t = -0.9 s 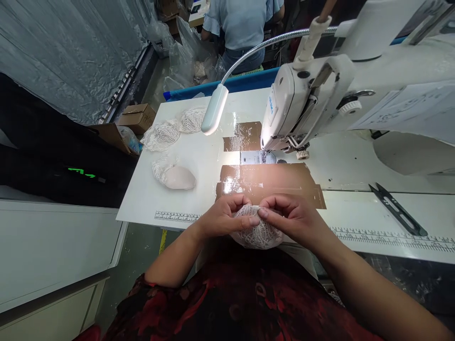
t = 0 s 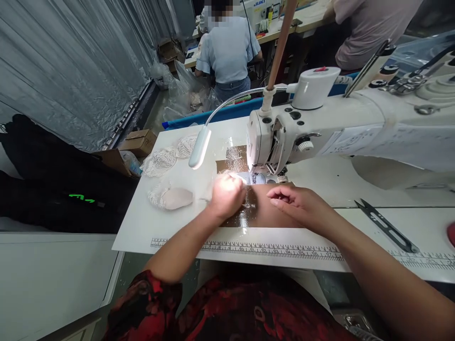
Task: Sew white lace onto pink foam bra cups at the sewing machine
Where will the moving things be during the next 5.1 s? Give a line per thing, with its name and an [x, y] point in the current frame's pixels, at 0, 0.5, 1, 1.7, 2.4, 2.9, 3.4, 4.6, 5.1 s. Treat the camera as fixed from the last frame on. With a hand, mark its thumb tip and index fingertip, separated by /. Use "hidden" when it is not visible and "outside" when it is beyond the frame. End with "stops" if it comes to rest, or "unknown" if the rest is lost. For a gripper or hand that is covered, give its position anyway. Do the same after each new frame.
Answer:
pink foam bra cup with white lace: [231, 197] [236, 200] [238, 193] [235, 182] [221, 195] [217, 201] [180, 194] stops
pink foam bra cup with white lace: [171, 197] [171, 197] [171, 197] [171, 197] [173, 198] [251, 243] [275, 219] [256, 230] [249, 239]
left hand: [238, 189]/[236, 194] [255, 199]/[254, 205] [252, 187]/[255, 184] [246, 184]/[249, 176] [174, 208]/[174, 210] [223, 213]/[223, 200] [220, 239]/[221, 201] [239, 245]/[242, 234] [241, 255]/[241, 246]
right hand: [273, 200]/[268, 201] [266, 201]/[257, 202] [270, 195]/[255, 189] [268, 195]/[254, 187] [260, 195]/[252, 190] [254, 240]/[239, 221] [276, 253]/[274, 249] [262, 233]/[256, 219] [266, 252]/[257, 222]

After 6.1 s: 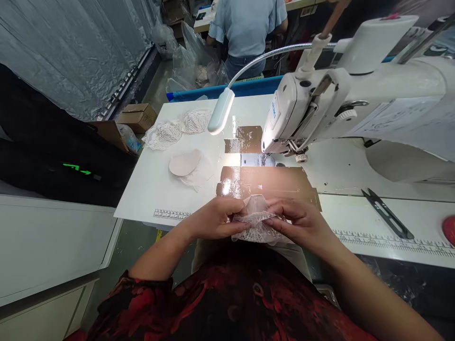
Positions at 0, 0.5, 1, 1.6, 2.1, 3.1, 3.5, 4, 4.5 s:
pink foam bra cup with white lace: [255, 221] [259, 231] [255, 216] [269, 213] [250, 224] [256, 228] [258, 226] [240, 170] [247, 175]
left hand: [250, 226]/[236, 223] [236, 250]/[234, 242] [226, 206]/[222, 193] [238, 225]/[229, 224] [248, 219]/[247, 212] [258, 212]/[253, 215] [255, 198]/[247, 203] [246, 165]/[244, 172] [266, 178]/[265, 180]
right hand: [262, 219]/[261, 222] [267, 222]/[272, 228] [275, 207]/[273, 198] [290, 199]/[289, 200] [254, 220]/[250, 219] [259, 208]/[259, 209] [264, 201]/[264, 202] [287, 178]/[279, 179] [274, 182]/[264, 181]

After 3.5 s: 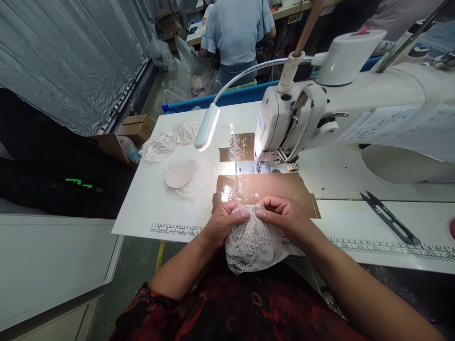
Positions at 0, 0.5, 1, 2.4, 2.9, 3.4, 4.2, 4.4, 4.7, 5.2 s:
pink foam bra cup with white lace: [253, 241] [234, 180] [242, 185] [239, 171] [243, 209] [248, 210] [254, 207] [252, 207] [248, 203] [243, 193]
left hand: [248, 211]/[242, 215] [240, 174]/[238, 181] [261, 187]/[260, 189] [245, 180]/[254, 170] [241, 186]/[247, 175] [244, 195]/[238, 191] [256, 197]/[261, 190] [256, 193]/[258, 179] [256, 189]/[259, 175] [244, 183]/[257, 177]
right hand: [257, 213]/[259, 214] [281, 187]/[273, 188] [270, 190]/[260, 189] [272, 184]/[258, 177] [268, 193]/[256, 193] [265, 194]/[257, 195] [274, 188]/[263, 186] [270, 188]/[260, 183] stops

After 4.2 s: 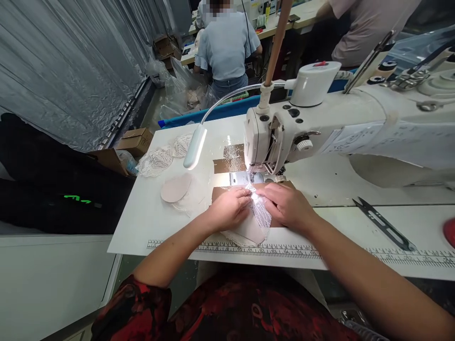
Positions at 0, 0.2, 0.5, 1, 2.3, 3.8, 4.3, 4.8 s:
pink foam bra cup with white lace: [249, 219] [247, 219] [244, 214] [238, 204] [231, 200] [233, 197] [231, 187] [229, 181]
left hand: [250, 208]/[255, 201] [250, 204]/[252, 189] [250, 200]/[252, 186] [238, 194]/[250, 187] [243, 208]/[255, 205] [241, 202]/[253, 193] [241, 190]/[251, 182] [244, 189]/[252, 185]
right hand: [267, 198]/[257, 196] [264, 198]/[254, 194] [263, 196]/[255, 191] [263, 196]/[255, 194] [271, 208]/[259, 210] [267, 206]/[259, 206] [264, 196]/[256, 193] [265, 193]/[255, 189]

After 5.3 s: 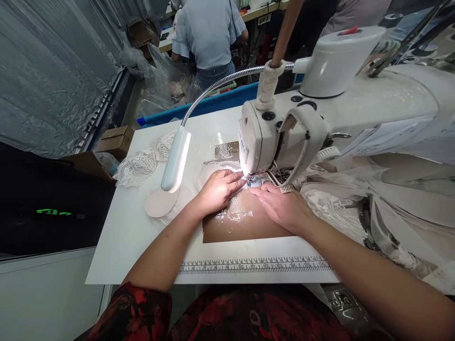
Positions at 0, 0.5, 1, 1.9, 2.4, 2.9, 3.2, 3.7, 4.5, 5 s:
pink foam bra cup with white lace: [223, 183] [237, 212] [234, 208] [230, 198] [228, 191] [225, 186] stops
left hand: [234, 190]/[246, 181] [242, 204]/[240, 203] [234, 200]/[235, 202] [241, 202]/[250, 192] [245, 201]/[250, 192] [243, 195]/[246, 185] [246, 208]/[249, 197] [241, 205]/[248, 198] [238, 202]/[247, 196] [243, 208]/[252, 201]
right hand: [264, 197]/[249, 190] [266, 197]/[252, 193] [265, 198]/[251, 193] [263, 198]/[250, 193] [263, 199]/[251, 195] [262, 197]/[248, 190] [263, 196]/[250, 189] [263, 199]/[249, 194] [262, 204]/[246, 200] [264, 205]/[250, 201]

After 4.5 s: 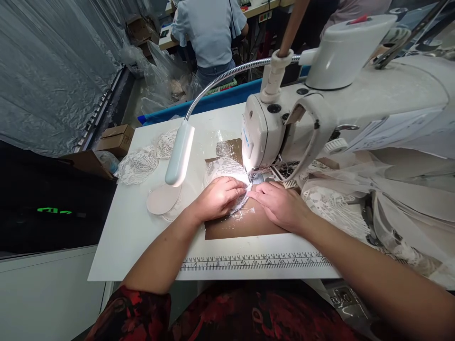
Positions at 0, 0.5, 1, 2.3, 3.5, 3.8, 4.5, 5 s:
pink foam bra cup with white lace: [227, 184] [227, 185] [226, 184] [228, 188] [229, 187] [229, 185] [226, 180] [221, 171]
left hand: [240, 199]/[249, 193] [245, 205]/[253, 198] [247, 202]/[252, 194] [242, 204]/[249, 203] [248, 197]/[252, 186] [246, 197]/[249, 188] [244, 196]/[249, 190] [234, 180]/[238, 173]
right hand: [264, 201]/[247, 197] [266, 202]/[252, 198] [267, 196]/[253, 190] [266, 204]/[249, 202] [266, 196]/[252, 190] [269, 192]/[255, 186] [264, 197]/[251, 191] [263, 195]/[252, 189]

